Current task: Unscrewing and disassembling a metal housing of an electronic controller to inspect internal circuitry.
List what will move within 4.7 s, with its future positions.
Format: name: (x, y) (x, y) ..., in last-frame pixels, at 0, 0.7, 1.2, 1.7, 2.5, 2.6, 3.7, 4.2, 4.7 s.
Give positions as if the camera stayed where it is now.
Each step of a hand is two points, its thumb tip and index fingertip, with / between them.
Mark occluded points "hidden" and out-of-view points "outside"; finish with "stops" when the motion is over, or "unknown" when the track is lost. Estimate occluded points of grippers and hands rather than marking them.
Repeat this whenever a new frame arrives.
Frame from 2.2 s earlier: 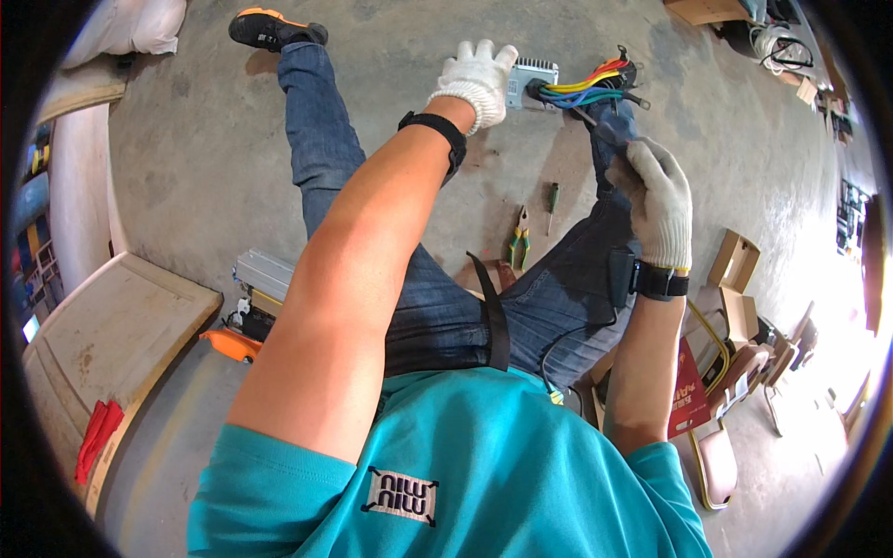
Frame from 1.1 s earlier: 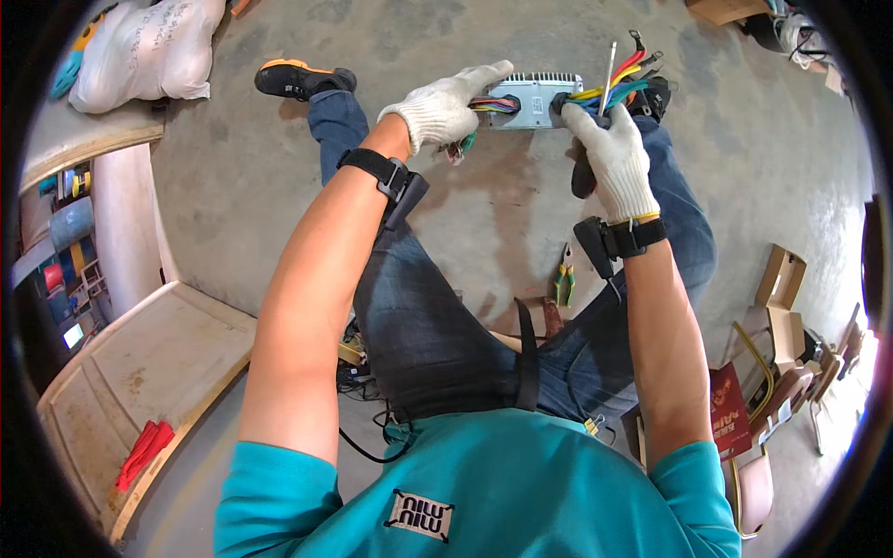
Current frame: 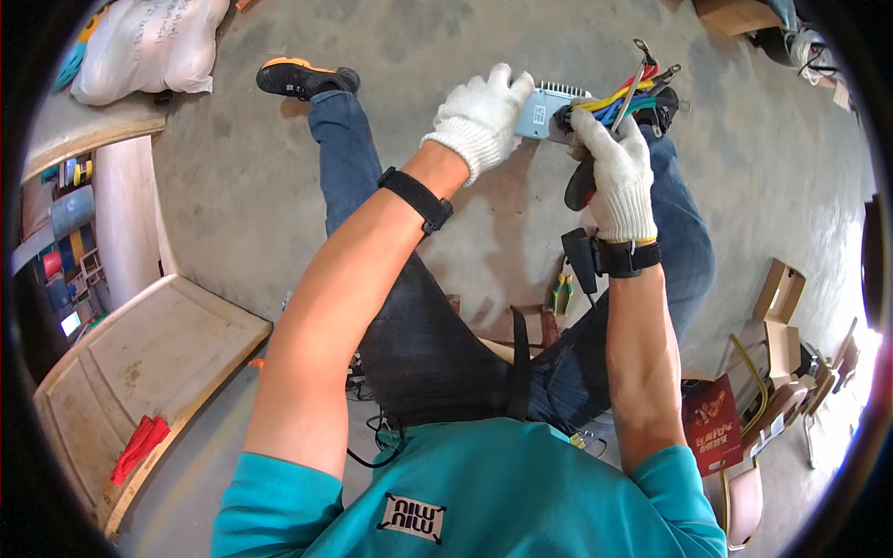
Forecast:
finned aluminium housing: (555, 89) (535, 112) (535, 120) (536, 125) (544, 110) (544, 108) (543, 98) (576, 100) (561, 101)
circuit board assembly with end plate and coloured wires: (547, 117) (538, 150) (536, 170) (540, 196) (637, 294) (633, 290) (573, 180) (591, 178) (594, 172)
large screwdriver with black and red handle: (601, 146) (611, 186) (613, 215) (655, 296) (728, 419) (722, 415) (640, 199) (659, 192) (660, 190)
left hand: (511, 135)/(522, 85) (490, 113)/(476, 117) (503, 114)/(512, 130) (507, 116)/(518, 128) (499, 70)/(513, 99) (497, 66)/(509, 98) (508, 90)/(500, 78) (537, 102)/(530, 83) (525, 73)/(516, 65)
right hand: (579, 111)/(579, 112) (588, 156)/(584, 146) (589, 193)/(588, 176) (646, 279)/(643, 244) (754, 412)/(759, 360) (742, 401)/(749, 353) (614, 187)/(615, 181) (639, 180)/(638, 173) (630, 178)/(632, 170)

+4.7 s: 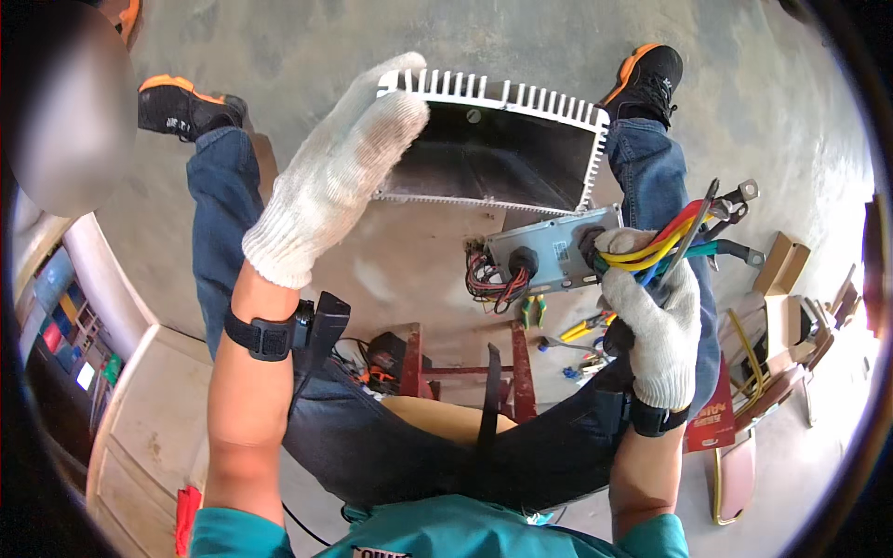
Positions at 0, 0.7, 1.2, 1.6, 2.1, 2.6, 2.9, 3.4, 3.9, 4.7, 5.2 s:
finned aluminium housing: (491, 144) (448, 141) (479, 152) (479, 108) (485, 88) (470, 135) (464, 165) (464, 182) (466, 184) (470, 180) (472, 151)
circuit board assembly with end plate and coloured wires: (555, 248) (543, 241) (533, 251) (532, 239) (543, 238) (536, 244) (528, 257) (529, 275) (529, 277) (533, 268) (529, 252)
large screwdriver with black and red handle: (659, 286) (630, 286) (634, 283) (637, 273) (648, 272) (638, 276) stops
left hand: (412, 108)/(409, 71) (370, 119)/(384, 85) (409, 135)/(407, 86) (416, 99)/(420, 53) (411, 130)/(412, 53) (399, 126)/(401, 84) (405, 189)/(408, 100) (393, 240)/(417, 124) (391, 229)/(421, 125) (411, 207)/(421, 112) (409, 158)/(405, 83)
right hand: (612, 266)/(619, 238) (588, 286)/(589, 256) (606, 255)/(608, 231) (602, 247)/(605, 222) (611, 253)/(612, 227) (596, 260)/(602, 231) (595, 262)/(598, 233) (589, 266)/(592, 238) (585, 261)/(595, 233) (595, 260)/(599, 230) (592, 257)/(596, 228)

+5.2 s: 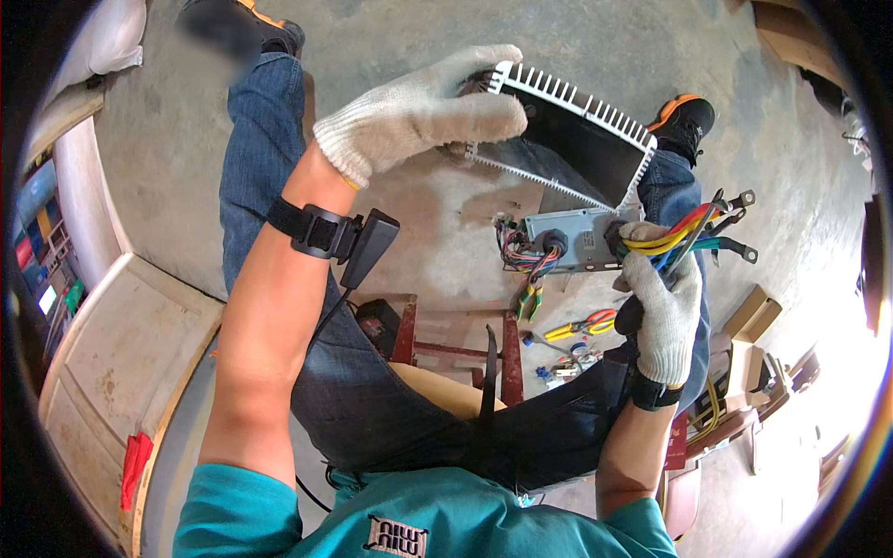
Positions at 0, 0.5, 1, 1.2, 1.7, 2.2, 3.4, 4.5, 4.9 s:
finned aluminium housing: (567, 137) (520, 127) (500, 113) stops
circuit board assembly with end plate and coloured wires: (575, 237) (570, 248) (579, 217) (573, 219) (570, 218) (571, 211) (576, 214) (575, 217) (574, 222)
large screwdriver with black and red handle: (661, 273) (633, 242) (605, 213) (598, 214) (591, 209) (591, 200) (593, 206) (591, 212) (591, 213)
left hand: (526, 124)/(508, 61) (487, 107)/(489, 55) (464, 97)/(457, 44) (465, 101)/(457, 45) (466, 107)/(460, 54) (462, 100)/(458, 48) (469, 104)/(460, 50) (463, 105)/(458, 52) (464, 99)/(457, 54)
right hand: (630, 252)/(634, 230) (585, 259)/(603, 241) (586, 218)/(596, 211) (582, 219)/(593, 208) (573, 219)/(589, 187) (576, 209)/(590, 180) (574, 208)/(588, 197) (572, 222)/(584, 199) (574, 226)/(587, 200)

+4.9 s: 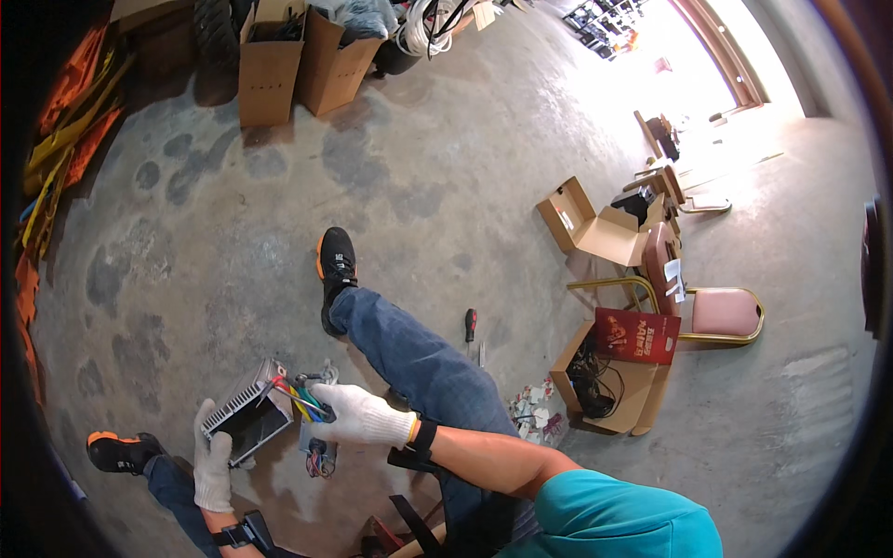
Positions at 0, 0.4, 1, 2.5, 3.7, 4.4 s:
finned aluminium housing: (248, 417) (244, 415) (251, 396) (282, 424) (305, 439) (293, 430)
circuit board assembly with end plate and coloured wires: (320, 423) (321, 425) (320, 425) (341, 408) (337, 412) (333, 413)
large screwdriver with black and red handle: (321, 409) (322, 411) (345, 396) (381, 373) (377, 378) (376, 379)
left hand: (221, 434)/(208, 403) (220, 431)/(212, 403) (217, 414)/(214, 392) (273, 474)/(238, 436) (311, 468)/(308, 467) (294, 482)/(258, 462)
right hand: (317, 428)/(316, 403) (317, 431)/(316, 406) (330, 428)/(335, 410) (354, 377)/(350, 369) (349, 383)/(348, 375) (348, 385)/(346, 375)

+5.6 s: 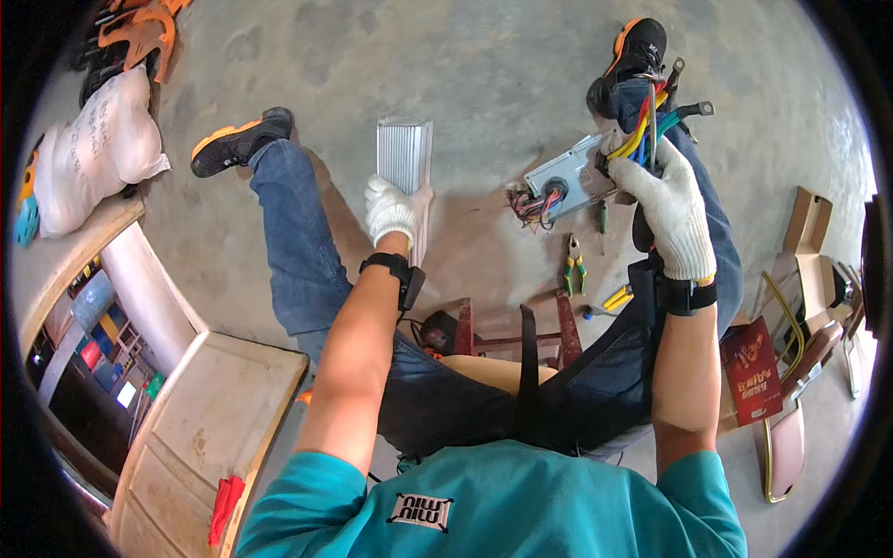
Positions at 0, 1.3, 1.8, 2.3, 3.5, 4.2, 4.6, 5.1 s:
finned aluminium housing: (405, 174) (396, 421) (396, 421) (396, 421) (396, 421) (396, 421) (396, 421) hidden
circuit board assembly with end plate and coloured wires: (569, 181) (471, 442) (232, 378) (435, 496) (438, 469) (351, 485) (338, 494) (341, 480)
large screwdriver with black and red handle: (649, 181) outside (647, 375) (618, 485) (607, 457) (553, 466) (607, 399) (662, 332)
left hand: (430, 191)/(381, 181) (345, 307)/(452, 303) (265, 418)/(245, 344) (391, 443)/(380, 552) (285, 498)/(349, 432) (220, 506)/(214, 465) (225, 508)/(214, 476) (205, 499)/(218, 468)
right hand: (618, 162)/(613, 152) outside/(641, 549) (648, 388)/(657, 312) (730, 502)/(629, 506) (602, 484)/(595, 399) (503, 492)/(491, 410) (629, 401)/(611, 350) (685, 333)/(668, 273)

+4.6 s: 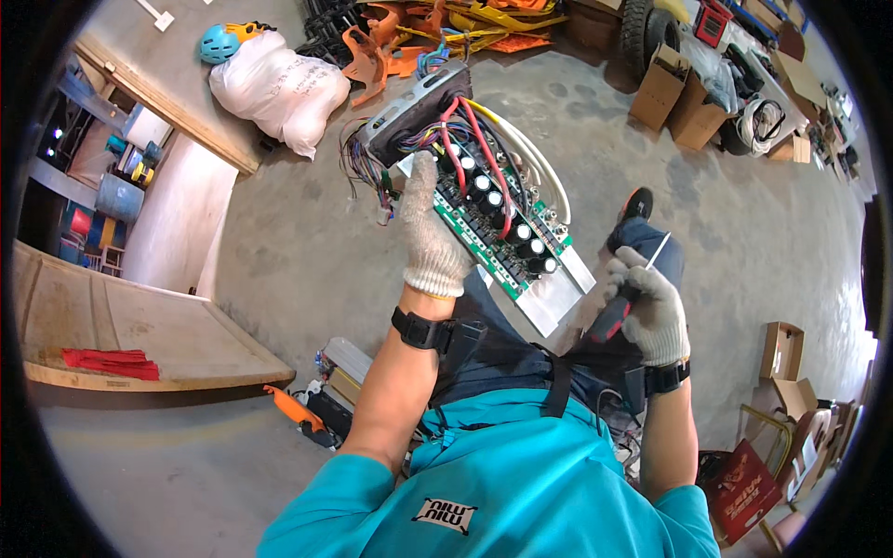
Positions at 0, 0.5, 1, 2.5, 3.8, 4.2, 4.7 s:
circuit board assembly with end plate and coloured wires: (488, 206) (493, 205) (492, 191) (519, 198) stops
large screwdriver with black and red handle: (622, 301) (644, 257) (602, 209) (571, 187) stops
left hand: (417, 152)/(461, 135) (420, 138)/(474, 134) (423, 128)/(492, 132) (482, 152)/(509, 161) stops
right hand: (634, 267)/(619, 253) (651, 233)/(638, 221) (597, 185)/(586, 182) (559, 177)/(544, 197) stops

